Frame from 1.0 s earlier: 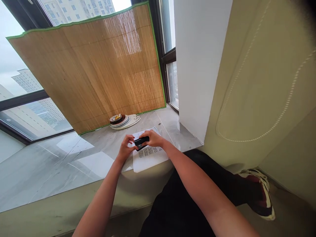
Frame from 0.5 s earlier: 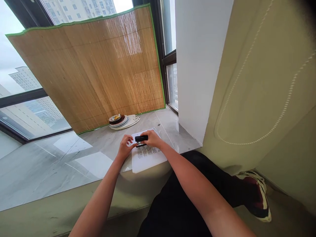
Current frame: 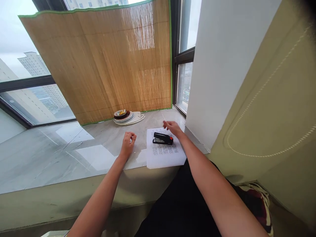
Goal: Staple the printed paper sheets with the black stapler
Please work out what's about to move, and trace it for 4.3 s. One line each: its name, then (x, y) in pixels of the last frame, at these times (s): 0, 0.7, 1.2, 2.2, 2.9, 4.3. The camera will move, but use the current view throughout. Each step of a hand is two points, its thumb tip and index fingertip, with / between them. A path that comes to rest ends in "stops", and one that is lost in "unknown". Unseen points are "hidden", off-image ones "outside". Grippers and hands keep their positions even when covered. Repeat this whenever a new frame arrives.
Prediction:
black stapler: (163, 139) (163, 139) (163, 139) (173, 133) (167, 134) (167, 135)
printed paper sheets: (165, 149) (137, 154) (153, 151) stops
left hand: (135, 136)/(135, 137) (109, 137)/(116, 140) (138, 141)/(141, 139) (142, 143)/(142, 140) (145, 145)/(147, 142) (151, 155)/(155, 148)
right hand: (161, 127)/(161, 129) (131, 138)/(129, 136) (149, 131)/(146, 131) (177, 135)/(171, 129) (163, 135)/(159, 132) (162, 139)/(157, 140)

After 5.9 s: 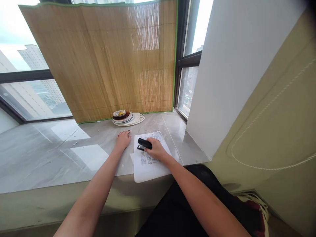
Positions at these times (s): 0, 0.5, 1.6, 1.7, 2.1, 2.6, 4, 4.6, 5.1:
black stapler: (145, 145) (145, 145) (157, 142) (157, 142) (156, 142) (156, 142) (156, 138) (157, 145) (157, 145)
left hand: (129, 135)/(131, 132) (129, 136)/(134, 134) (143, 141)/(148, 139) (142, 139)/(147, 137) (139, 131)/(145, 134) (138, 131)/(145, 134) (134, 137)/(137, 130) (135, 135)/(138, 128) (140, 145)/(146, 133)
right hand: (145, 149)/(146, 145) (147, 150)/(148, 147) (165, 139)/(160, 134) (166, 140)/(160, 136) (165, 141)/(158, 135) (160, 139)/(155, 135) (154, 141)/(155, 135) (147, 142)/(145, 139) (139, 147)/(140, 150)

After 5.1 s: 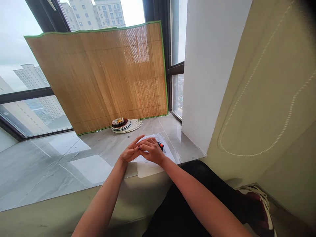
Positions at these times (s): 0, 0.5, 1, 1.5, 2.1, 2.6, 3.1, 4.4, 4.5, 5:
black stapler: (159, 146) (159, 146) (159, 146) (159, 146) (151, 144) (151, 144) (152, 144) (152, 145) (150, 147) (158, 144)
left hand: (139, 148)/(144, 136) (125, 135)/(126, 137) (130, 141)/(132, 141) (135, 139)/(137, 139) (141, 141)/(141, 140) (141, 141)/(139, 141) (144, 144)/(142, 140) (146, 148)/(144, 140) (147, 150)/(144, 141) (143, 141)/(140, 139)
right hand: (139, 150)/(140, 152) (167, 129)/(165, 130) (165, 130)/(163, 131) (162, 130)/(161, 131) (149, 147)/(149, 141) (150, 146)/(149, 141) (151, 146)/(149, 141) (152, 148)/(147, 142) (149, 150)/(144, 144) (158, 147)/(155, 142)

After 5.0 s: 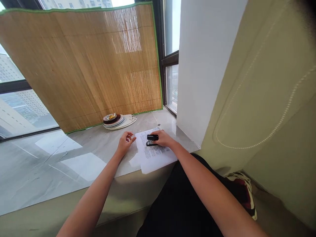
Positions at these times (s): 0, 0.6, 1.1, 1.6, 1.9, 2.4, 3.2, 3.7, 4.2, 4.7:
black stapler: (153, 140) (162, 139) (162, 139) (162, 139) (153, 139) (174, 131) (176, 137) (174, 139) (170, 139) (170, 140)
printed paper sheets: (156, 150) (160, 147) (133, 156) (153, 149) (153, 149) (151, 148) (152, 152) stops
left hand: (136, 137)/(133, 136) (125, 132)/(127, 135) (102, 136)/(106, 138) (140, 143)/(142, 140) (140, 144)/(142, 139) (156, 143)/(157, 137) (159, 148)/(165, 142) (159, 150)/(166, 143) stops
right hand: (153, 143)/(149, 138) (153, 131)/(152, 128) (131, 142)/(126, 144) (151, 129)/(149, 129) (153, 144)/(149, 135) (174, 131)/(169, 125) (170, 135)/(163, 130) (168, 135)/(160, 131) (165, 136)/(157, 134) (165, 136)/(156, 135)

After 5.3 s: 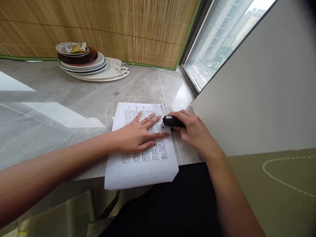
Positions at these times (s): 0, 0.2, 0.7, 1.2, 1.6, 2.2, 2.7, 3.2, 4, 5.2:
black stapler: (174, 122) (181, 119) (179, 94) (161, 94) (169, 96) (167, 98) stops
printed paper sheets: (141, 144) (143, 145) (153, 143) stops
left hand: (155, 145)/(168, 135) (156, 142)/(166, 130) (148, 123)/(156, 118) (152, 133)/(162, 125) (151, 135)/(166, 128) (151, 135)/(164, 128) (151, 135)/(166, 128) (151, 135)/(163, 129) (152, 135)/(162, 130) unknown
right hand: (176, 126)/(165, 118) (186, 123)/(179, 116) (179, 96)/(180, 87) (161, 97)/(161, 91) (169, 97)/(170, 93) (165, 99)/(167, 96) stops

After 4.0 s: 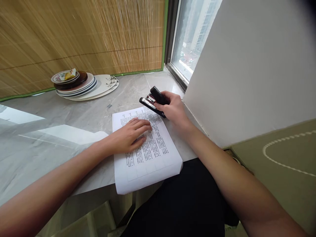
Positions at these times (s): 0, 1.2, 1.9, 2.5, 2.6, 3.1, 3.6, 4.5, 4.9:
black stapler: (156, 101) (155, 101) (156, 101) (156, 101) (156, 101) (156, 101) (156, 101) (140, 131) (140, 134)
right hand: (152, 103)/(154, 99) (151, 103)/(154, 99) (152, 103)/(154, 99) (153, 103)/(154, 98) (153, 103)/(154, 98) (152, 103)/(154, 98) (153, 103)/(155, 99) (143, 134)/(137, 132) (145, 138)/(140, 136)

